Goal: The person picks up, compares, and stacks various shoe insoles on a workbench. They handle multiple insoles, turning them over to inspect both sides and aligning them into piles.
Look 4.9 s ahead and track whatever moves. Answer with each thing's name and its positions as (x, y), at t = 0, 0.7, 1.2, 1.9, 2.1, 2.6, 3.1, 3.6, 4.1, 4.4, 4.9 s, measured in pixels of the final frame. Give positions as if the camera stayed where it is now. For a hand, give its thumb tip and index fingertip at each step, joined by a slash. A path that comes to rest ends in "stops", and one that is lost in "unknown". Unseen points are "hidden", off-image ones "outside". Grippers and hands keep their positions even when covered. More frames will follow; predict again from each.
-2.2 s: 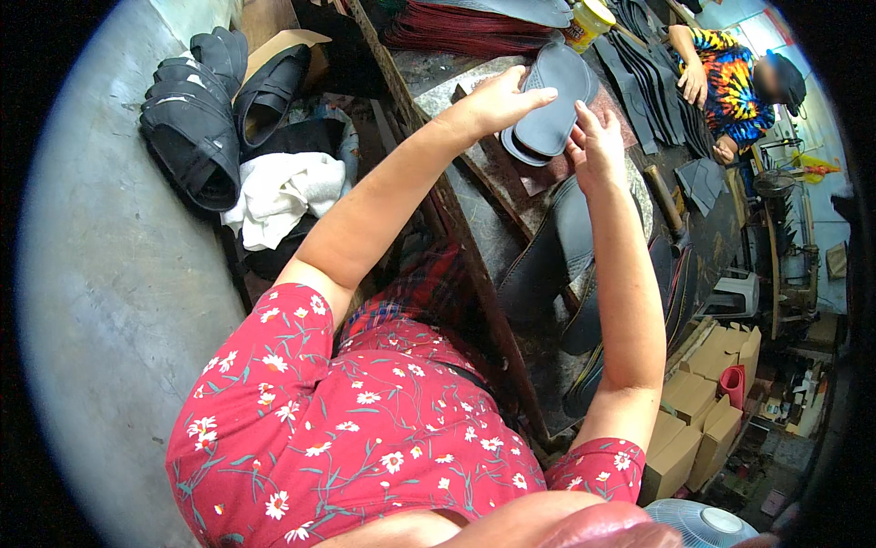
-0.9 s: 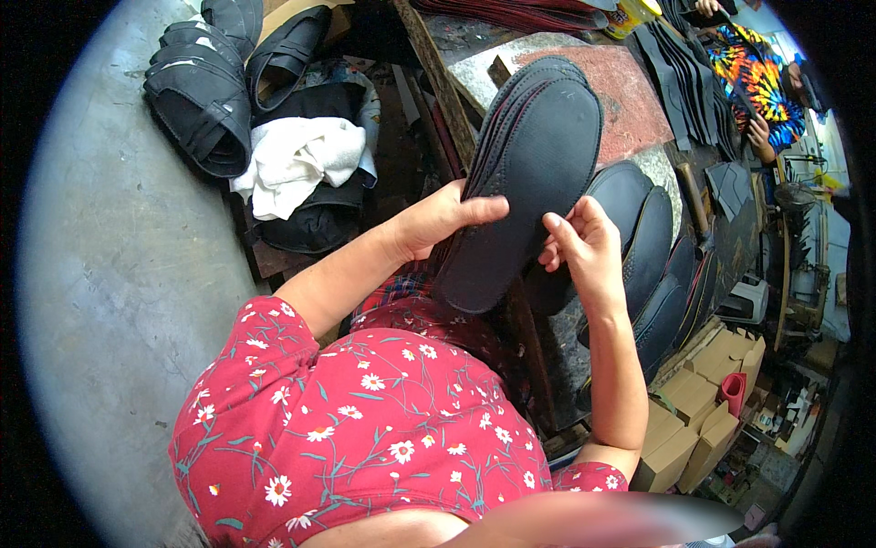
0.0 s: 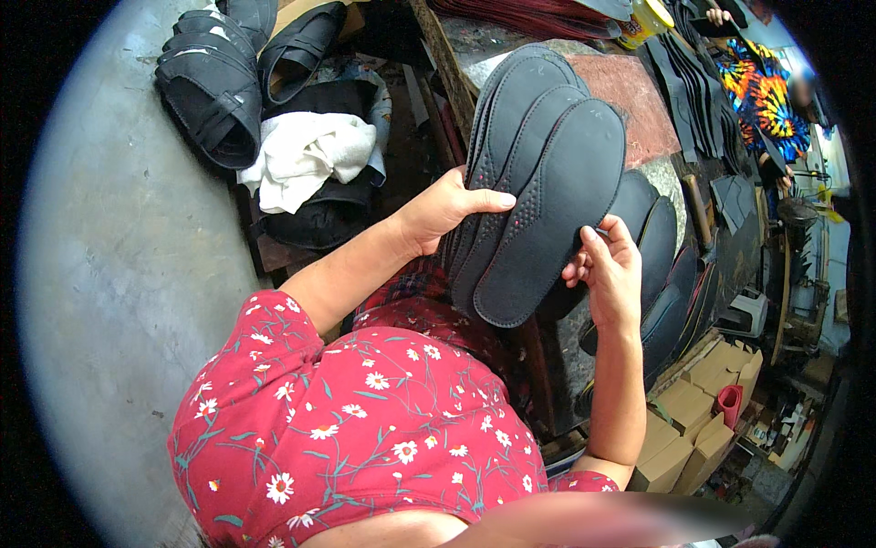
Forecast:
stack of black insoles with red backs: (537, 189) (544, 203) (562, 205) (572, 214) (569, 213) (579, 209) (583, 215) (579, 220) (583, 220) (583, 227) (587, 242)
left hand: (510, 198)/(524, 182) (521, 191)/(542, 190) (517, 185)/(543, 190) (524, 189)/(554, 197) (526, 195)/(544, 195) (532, 203)/(547, 188) (535, 200)/(545, 182) (523, 179)/(539, 178) (540, 228)/(548, 192) (533, 219)/(541, 187) (559, 261)/(572, 216)
right hand: (585, 224)/(586, 222) (575, 235)/(574, 218) (602, 244)/(604, 228) (607, 258)/(617, 229) (615, 257)/(625, 228) (616, 269)/(635, 240) (618, 278)/(632, 254) (617, 282)/(632, 258) (609, 278)/(620, 257) (624, 281)/(637, 266) (630, 277)/(628, 255)

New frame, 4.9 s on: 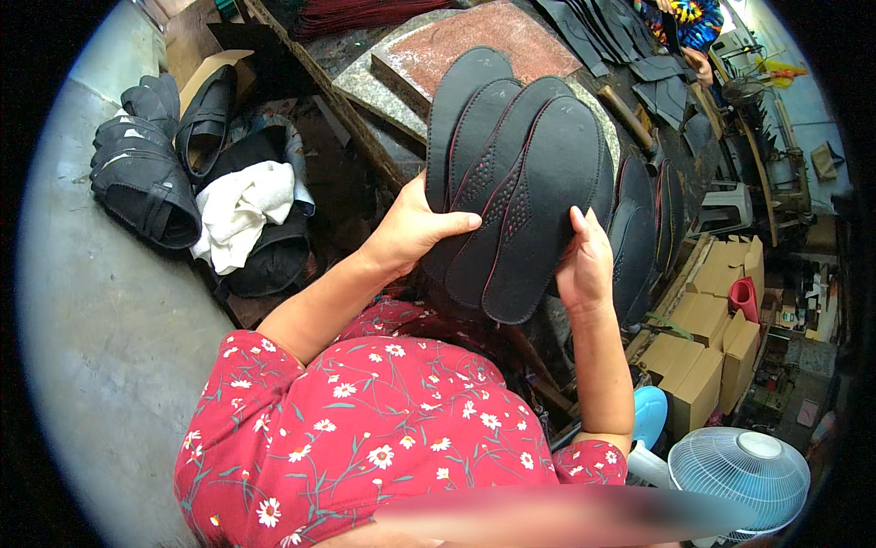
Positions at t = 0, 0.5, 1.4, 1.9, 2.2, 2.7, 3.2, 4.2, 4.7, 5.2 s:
stack of black insoles with red backs: (512, 189) (513, 189) (619, 205) (631, 288) (619, 263) (604, 184) (539, 193) (587, 63) (524, 31) (505, 45)
left hand: (482, 218)/(483, 170) (480, 215)/(480, 173) (563, 275)/(582, 199) (583, 308)/(589, 208) (578, 314)/(587, 197) (527, 213)/(478, 78) (515, 155)/(521, 113) (545, 133)/(551, 64) (491, 30)/(487, 15) (345, 179)/(350, 168)
right hand: (575, 207)/(565, 187) (580, 212)/(584, 190) (617, 252)/(638, 212) (595, 297)/(611, 266) (588, 293)/(607, 262) (593, 292)/(617, 258) (596, 237)/(603, 193) (586, 142)/(575, 129) (646, 309)/(651, 285) (604, 323)/(617, 301)

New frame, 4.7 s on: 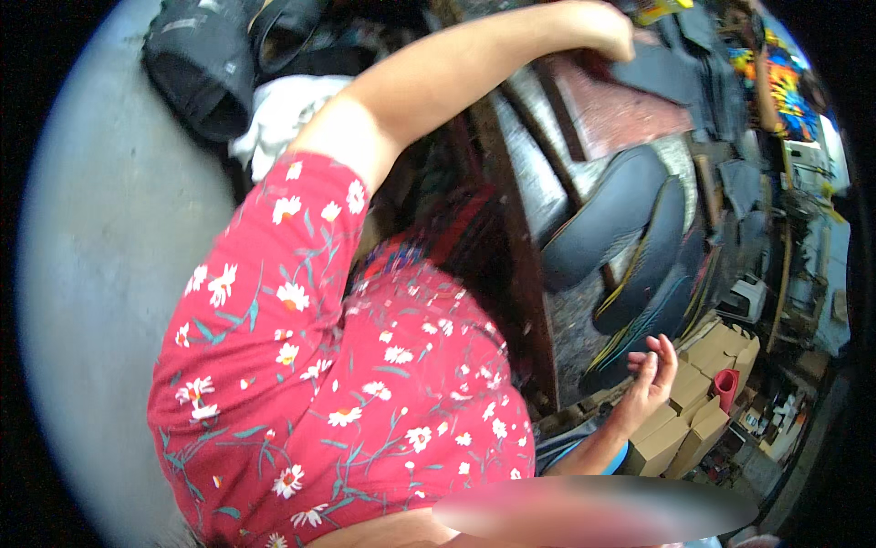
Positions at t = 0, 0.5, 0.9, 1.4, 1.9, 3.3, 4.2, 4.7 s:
stack of black insoles with red backs: (652, 73) (625, 74) stops
left hand: (618, 55)/(617, 38) (429, 128)/(439, 119) (392, 250)/(399, 237) (380, 250)/(388, 238) (366, 238)/(368, 228) (529, 272)/(547, 268) (530, 259)/(549, 263) (521, 278)/(545, 281)
right hand: (651, 355)/(663, 335) (613, 352)/(628, 338) (606, 373)/(617, 357) (602, 370)/(609, 354) (578, 326)/(591, 312) (594, 421)/(599, 416) (578, 426)/(585, 420) (583, 383)/(609, 373)

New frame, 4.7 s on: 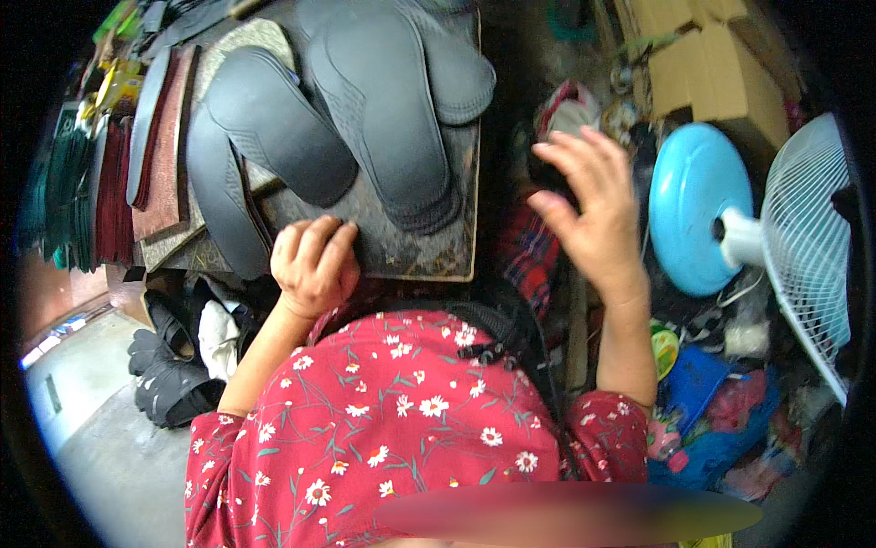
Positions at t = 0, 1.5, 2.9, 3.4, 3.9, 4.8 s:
stack of black insoles with yellow backs: (278, 126) (278, 126) (278, 126) (268, 90) (266, 157) (207, 187)
left hand: (345, 246)/(350, 222) (404, 239)/(395, 223) (270, 201)/(228, 186) (249, 213)/(219, 199) (317, 123)/(320, 81) (267, 215)/(225, 195)
right hand: (539, 201)/(543, 151) (411, 186)/(404, 158) (342, 125)/(341, 47) (332, 99)/(350, 20) (352, 161)/(363, 86) (343, 155)/(319, 90)

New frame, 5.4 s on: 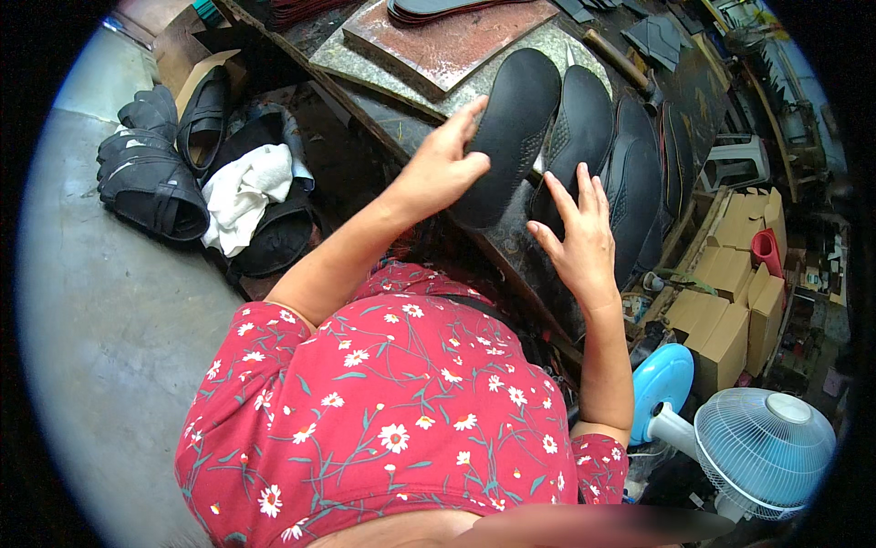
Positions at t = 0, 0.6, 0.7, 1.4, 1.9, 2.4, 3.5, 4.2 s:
stack of black insoles with yellow and red edges: (506, 137) (516, 126) (518, 123) (511, 119) (517, 127) (515, 141) (510, 144) (510, 133)
left hand: (481, 157)/(484, 101) (477, 140)/(484, 86) (481, 145)/(480, 93) (515, 158)/(485, 101) (509, 157)/(484, 107) (502, 170)/(485, 124) (492, 159)/(476, 90) (498, 174)/(487, 104)
right hand: (538, 223)/(552, 174) (568, 197)/(583, 166) (564, 199)/(581, 166) stops

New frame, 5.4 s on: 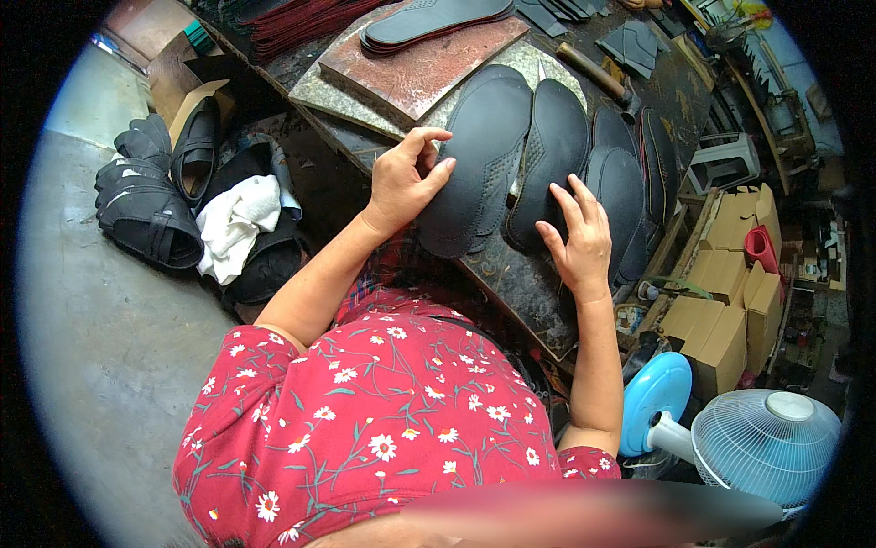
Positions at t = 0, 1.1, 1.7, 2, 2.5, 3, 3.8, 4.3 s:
black insoles with green backs: (619, 199) (619, 199) (619, 199) (619, 199) (612, 217) (634, 233) (632, 233) (622, 223)
right hand: (538, 222)/(557, 187) (536, 222)/(556, 187) (536, 222)/(557, 186) (588, 221)/(602, 180) (599, 250)/(638, 223) (630, 278)/(660, 251) (619, 286)/(657, 253) (590, 279)/(634, 247)

